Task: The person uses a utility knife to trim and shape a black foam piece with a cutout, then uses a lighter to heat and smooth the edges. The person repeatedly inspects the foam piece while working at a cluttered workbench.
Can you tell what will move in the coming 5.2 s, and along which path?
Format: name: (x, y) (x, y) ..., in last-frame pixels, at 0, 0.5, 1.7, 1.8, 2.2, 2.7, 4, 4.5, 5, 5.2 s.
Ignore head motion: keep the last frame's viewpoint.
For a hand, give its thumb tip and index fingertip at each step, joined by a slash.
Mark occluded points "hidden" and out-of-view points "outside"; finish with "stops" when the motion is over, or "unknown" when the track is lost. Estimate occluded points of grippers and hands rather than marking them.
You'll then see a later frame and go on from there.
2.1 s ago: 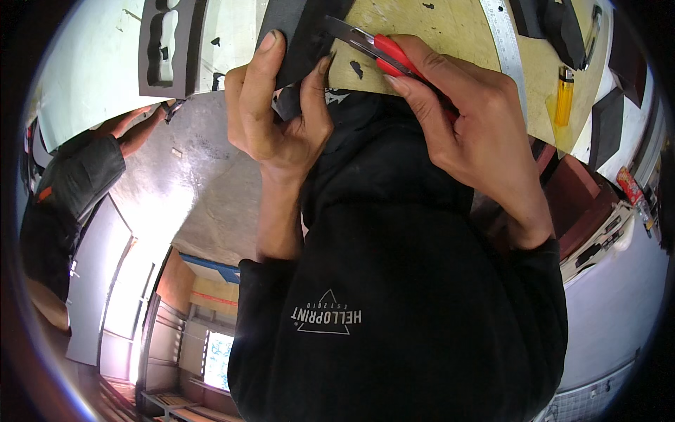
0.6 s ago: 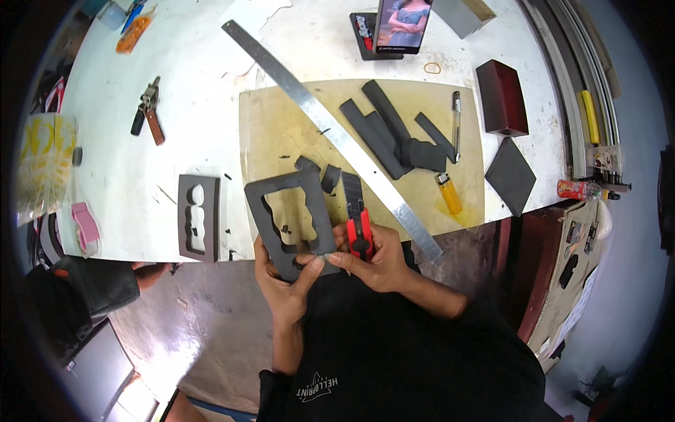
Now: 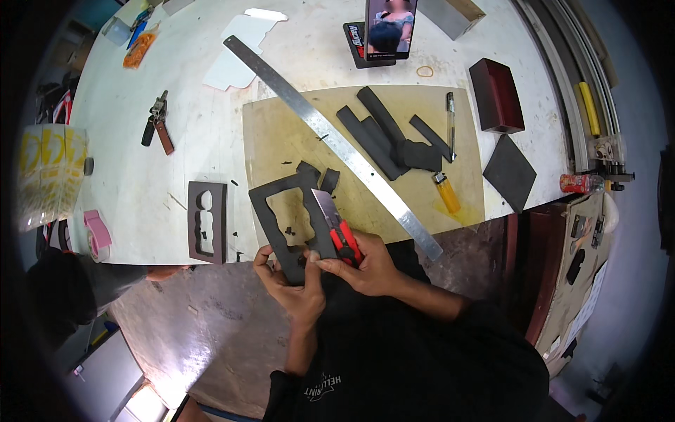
black foam block with cutout: (293, 226) (307, 212) (292, 216) (291, 218) (287, 220) (315, 182) (352, 164) (360, 172) (354, 172) (342, 171)
red utility knife: (339, 230) (352, 225) (348, 226) (344, 233) (347, 225) (375, 189) (385, 192) (386, 201) (383, 193) (377, 188)
left hand: (311, 254)/(270, 243) (305, 235)/(272, 225) (316, 250)/(295, 227) (314, 249)/(294, 227) (306, 251)/(278, 224) (342, 236)/(338, 228) (346, 179)/(341, 167) (347, 178)/(341, 164) (346, 173)/(341, 160) (343, 172)/(338, 159)
right hand: (321, 265)/(327, 248) (326, 261)/(334, 246) (329, 257)/(336, 236) (328, 261)/(336, 238) (327, 254)/(338, 237) (352, 212)/(354, 202) (356, 218)/(360, 199) (358, 222)/(361, 198) (356, 220)/(358, 196) (354, 217)/(355, 196)

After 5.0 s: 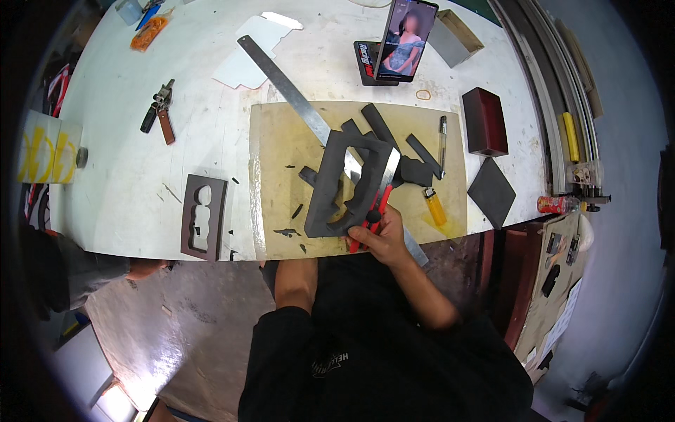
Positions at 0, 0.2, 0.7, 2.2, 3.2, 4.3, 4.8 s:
black foam block with cutout: (350, 185) (339, 183) (347, 265) (312, 297) (279, 227) (282, 212) (277, 212)
red utility knife: (377, 206) (371, 201) (400, 254) (420, 263) (397, 217) (395, 223) (357, 233)
left hand: (335, 186)/(331, 173) (333, 185)/(328, 172) (331, 268)/(327, 247) (287, 301)/(286, 277) (278, 206)/(278, 188) (303, 249)/(298, 198) (294, 249)/(299, 197)
right hand: (351, 230)/(352, 208) (348, 227)/(350, 207) (371, 247)/(387, 237) (417, 272)/(416, 247) (409, 228)/(397, 214) (377, 220)/(375, 192) (349, 237)/(322, 223)

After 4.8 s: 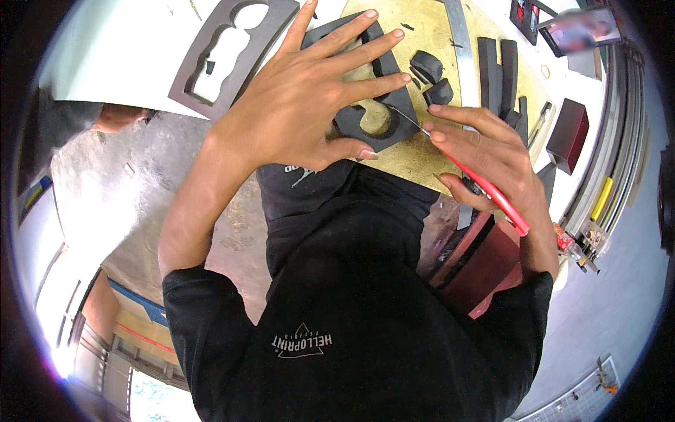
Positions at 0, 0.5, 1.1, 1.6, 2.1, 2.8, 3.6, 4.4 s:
black foam block with cutout: (361, 84) (358, 84) (375, 105) (356, 57) (350, 66) (385, 44) (384, 98) (360, 74)
red utility knife: (469, 174) (471, 163) (491, 151) (452, 158) (464, 194) (453, 192) (417, 191) (359, 177)
left hand: (354, 145)/(410, 82) (364, 148)/(409, 79) (338, 153)/(415, 85) (351, 120)/(302, 61) (346, 123)/(329, 89) (337, 104)/(320, 63) (314, 130)/(301, 93) (314, 114)/(291, 75)
right hand: (444, 169)/(436, 135) (446, 156)/(425, 123) (457, 156)/(484, 101) (426, 147)/(449, 108) (445, 197)/(460, 152) (478, 244)/(460, 161) (430, 211)/(419, 169) (362, 202)/(363, 165)

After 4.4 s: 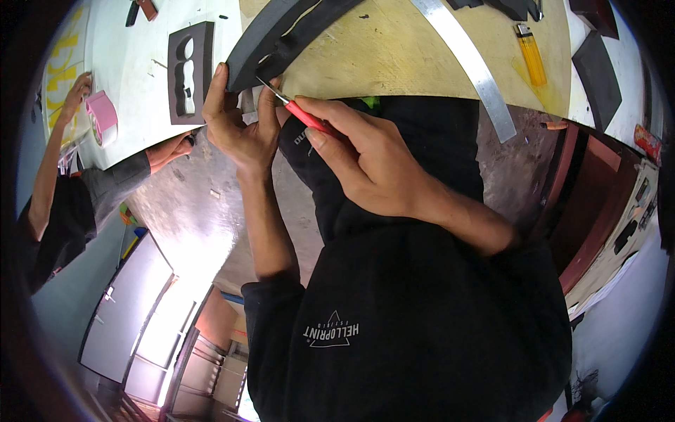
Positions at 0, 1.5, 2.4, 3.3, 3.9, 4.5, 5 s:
black foam block with cutout: (285, 32) (276, 50) (273, 49) (267, 49) (270, 48) (269, 47) (276, 48)
red utility knife: (303, 114) (297, 111) (299, 112) (300, 108) (307, 104) (305, 95) (323, 96)
right hand: (318, 136)/(304, 101) (313, 130)/(298, 97) (324, 143)/(308, 105) (328, 135)/(310, 102) (336, 125)/(316, 96) (337, 123)/(317, 93) (346, 124)/(323, 94)

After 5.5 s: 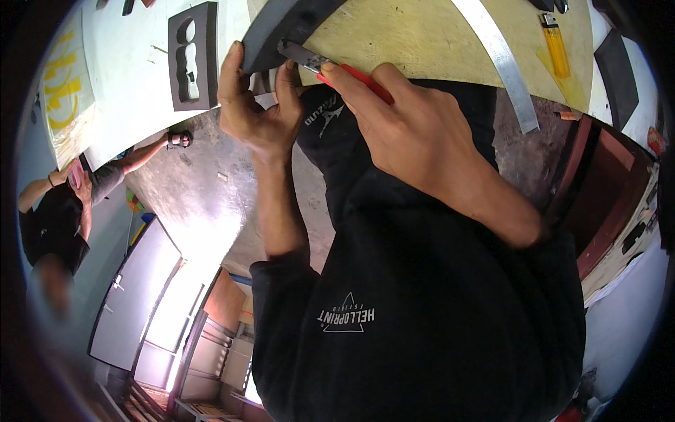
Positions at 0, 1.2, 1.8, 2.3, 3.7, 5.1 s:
black foam block with cutout: (287, 23) (286, 23) (286, 24) (286, 21) (349, 18) (279, 60)
red utility knife: (337, 73) (341, 67) (336, 61) (343, 58) (473, 5) (439, 5)
left hand: (287, 60)/(232, 49) (290, 55)/(236, 45) (294, 57)/(240, 44) (292, 55)/(239, 36) (301, 117)/(264, 59) (298, 72)/(263, 56)
right hand: (354, 111)/(340, 69) (368, 110)/(345, 66) (358, 101)/(330, 57) (368, 104)/(342, 60) (398, 41)/(430, 9) (405, 31)/outside

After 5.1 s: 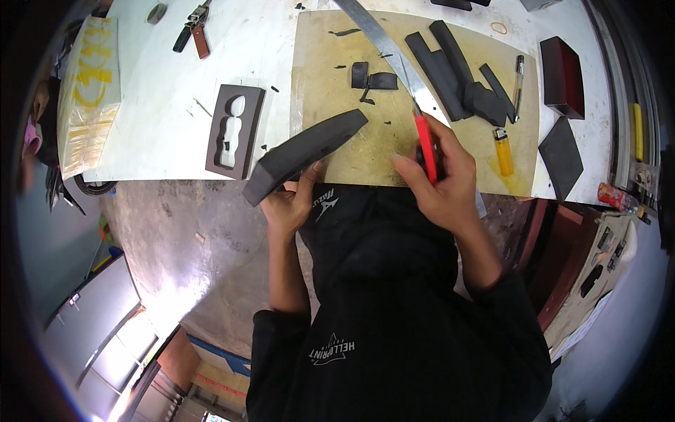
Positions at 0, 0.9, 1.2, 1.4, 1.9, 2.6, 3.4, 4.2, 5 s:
black foam block with cutout: (304, 155) (322, 152) (319, 156) (320, 153) (325, 148) (306, 144) (286, 159) stops
red utility knife: (424, 139) (376, 187) (372, 191) (370, 193) (372, 184) (361, 187) (355, 191) (356, 189) (346, 189)
left hand: (315, 167)/(293, 149) (324, 166)/(317, 154) (317, 170)/(313, 159) (323, 167)/(313, 156) (328, 164)/(318, 153) (315, 160)/(310, 150) (294, 172)/(285, 153) stops
right hand: (400, 157)/(414, 123) (383, 208)/(382, 189) (378, 212)/(377, 192) (376, 212)/(375, 191) (376, 202)/(374, 183) (372, 205)/(364, 188) (365, 209)/(357, 197) (364, 207)/(361, 196) (357, 217)/(357, 190)

